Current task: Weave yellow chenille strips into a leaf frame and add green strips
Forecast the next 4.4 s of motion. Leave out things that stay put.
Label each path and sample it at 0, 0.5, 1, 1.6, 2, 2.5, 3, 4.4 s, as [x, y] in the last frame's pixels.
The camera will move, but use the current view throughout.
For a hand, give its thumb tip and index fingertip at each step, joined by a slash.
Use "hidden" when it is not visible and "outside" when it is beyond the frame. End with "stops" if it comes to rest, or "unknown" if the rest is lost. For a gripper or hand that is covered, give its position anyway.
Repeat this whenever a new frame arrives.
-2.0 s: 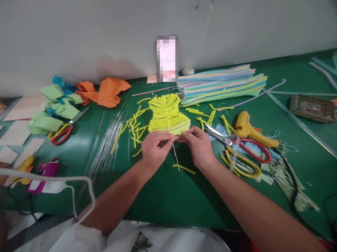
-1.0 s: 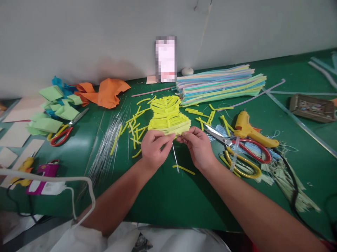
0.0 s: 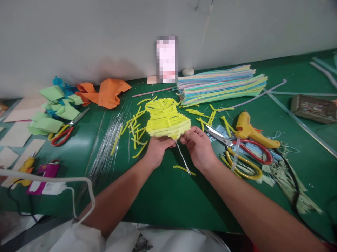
yellow woven chenille leaf on wire stem: [167, 119] [178, 107] [175, 106] [172, 111] [170, 110] [175, 109] [175, 108] [189, 115]
left hand: [176, 140]/[175, 139] [168, 136]/[164, 137] [161, 129]/[166, 129] [171, 133]/[166, 130] [169, 134]/[162, 129] [160, 128]/[162, 126] [176, 137]/[171, 135] [175, 138]/[179, 136]
right hand: [184, 131]/[189, 135] [190, 128]/[197, 131] [188, 130]/[193, 132] [187, 130]/[192, 131] [184, 131]/[188, 134] [187, 130]/[192, 132] [185, 132]/[190, 132] [185, 129]/[185, 129]

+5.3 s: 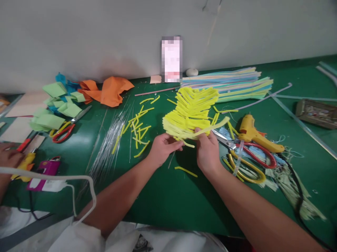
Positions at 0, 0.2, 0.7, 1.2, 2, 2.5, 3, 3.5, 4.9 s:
left hand: [186, 143]/[181, 142] [185, 141]/[180, 141] [181, 137]/[176, 139] [181, 145]/[184, 145] [173, 141]/[179, 142] [179, 143]/[181, 144] [176, 143]/[179, 145] [179, 143]/[182, 144] [178, 137]/[175, 139]
right hand: [195, 129]/[194, 127] [194, 130]/[192, 127] [191, 130]/[190, 126] [191, 130]/[189, 129] [190, 131]/[188, 129] [190, 131]/[188, 131] [191, 131]/[191, 137] [190, 131]/[190, 135] [184, 139]/[181, 133]

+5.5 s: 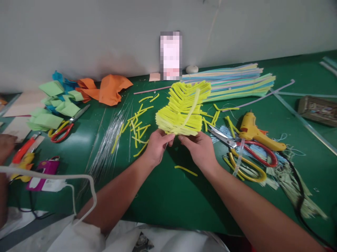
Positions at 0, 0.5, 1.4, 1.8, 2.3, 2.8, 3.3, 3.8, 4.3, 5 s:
yellow woven chenille leaf on wire stem: [184, 109] [181, 107] [182, 110] [178, 110] [178, 112] [175, 109] [181, 115] [208, 117] [192, 108] [192, 106]
left hand: [176, 134]/[172, 138] [175, 134]/[172, 130] [175, 134]/[172, 133] [174, 134]/[170, 135] [176, 133]/[172, 135] [175, 135]/[172, 135] [172, 130]/[173, 135] [176, 141]/[180, 163] [163, 128]/[166, 135] [171, 132]/[164, 130]
right hand: [179, 136]/[179, 131] [181, 136]/[181, 131] [180, 134]/[181, 138] [181, 133]/[183, 137] [182, 133]/[183, 135] [181, 134]/[183, 138] [195, 130]/[188, 129] [186, 133]/[177, 127] [195, 126]/[197, 122] [191, 127]/[193, 122]

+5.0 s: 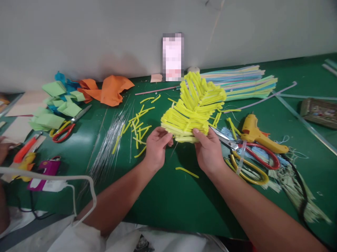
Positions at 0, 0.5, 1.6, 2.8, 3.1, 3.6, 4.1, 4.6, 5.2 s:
yellow woven chenille leaf on wire stem: [194, 108] [193, 108] [187, 121] [190, 118] [189, 118] [188, 118] [188, 117] [174, 120] [180, 114]
left hand: [173, 134]/[166, 132] [171, 134]/[165, 133] [177, 138]/[173, 136] [180, 142]/[174, 137] [179, 143]/[174, 139] [179, 144]/[175, 141] [179, 142]/[173, 139] [174, 134]/[168, 132] [174, 136]/[169, 127]
right hand: [193, 129]/[195, 124] [193, 129]/[194, 123] [181, 140]/[178, 140] [182, 142]/[181, 143] [184, 144]/[185, 146] [184, 145]/[186, 147] [182, 144]/[183, 145] [189, 136]/[190, 140] [188, 130]/[185, 128]

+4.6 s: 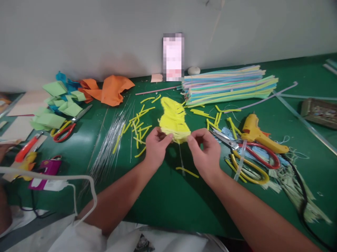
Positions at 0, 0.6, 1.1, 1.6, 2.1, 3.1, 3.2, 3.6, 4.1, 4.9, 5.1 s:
yellow woven chenille leaf on wire stem: [174, 120] [181, 114] [187, 109] [187, 109] [186, 111] [186, 114] [191, 113] [173, 103] [167, 111] [178, 110] [177, 114]
left hand: [174, 134]/[168, 132] [175, 135]/[169, 127] [176, 134]/[175, 131] [176, 133]/[174, 131] [179, 134]/[177, 134] [177, 133]/[177, 133] [166, 128]/[170, 129] [180, 145]/[177, 131] [164, 125]/[175, 125] [185, 139]/[183, 129] [182, 138]/[181, 129]
right hand: [189, 136]/[190, 140] [188, 130]/[186, 128] [190, 132]/[190, 124] [190, 132]/[189, 125] [190, 132]/[189, 124] [195, 128]/[192, 124] [200, 129]/[197, 123] [176, 149]/[175, 132] [185, 141]/[182, 140] [190, 132]/[192, 135] [192, 133]/[194, 136]

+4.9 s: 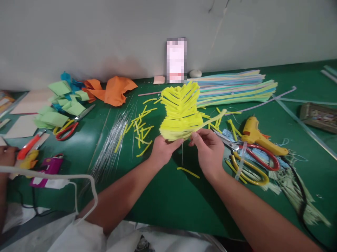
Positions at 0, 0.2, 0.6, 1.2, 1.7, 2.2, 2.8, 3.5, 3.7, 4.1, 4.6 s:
yellow woven chenille leaf on wire stem: [181, 111] [180, 115] [177, 107] [178, 107] [179, 112] [175, 107] [177, 109] [175, 111] [174, 109] stops
left hand: [187, 140]/[185, 130] [184, 138]/[184, 130] [178, 133]/[176, 124] [180, 136]/[175, 123] [180, 135]/[178, 128] [177, 133]/[171, 121] [180, 134]/[177, 123] [182, 137]/[179, 124] [182, 137]/[178, 123] [181, 137]/[177, 125] [183, 139]/[178, 126]
right hand: [192, 133]/[194, 135] [194, 134]/[196, 136] [191, 138]/[192, 139] [186, 136]/[189, 139] [192, 137]/[196, 127] [187, 136]/[185, 135] [191, 132]/[187, 141] [191, 132]/[187, 142] [191, 132]/[188, 137] [182, 138]/[184, 136] [182, 138]/[184, 137]

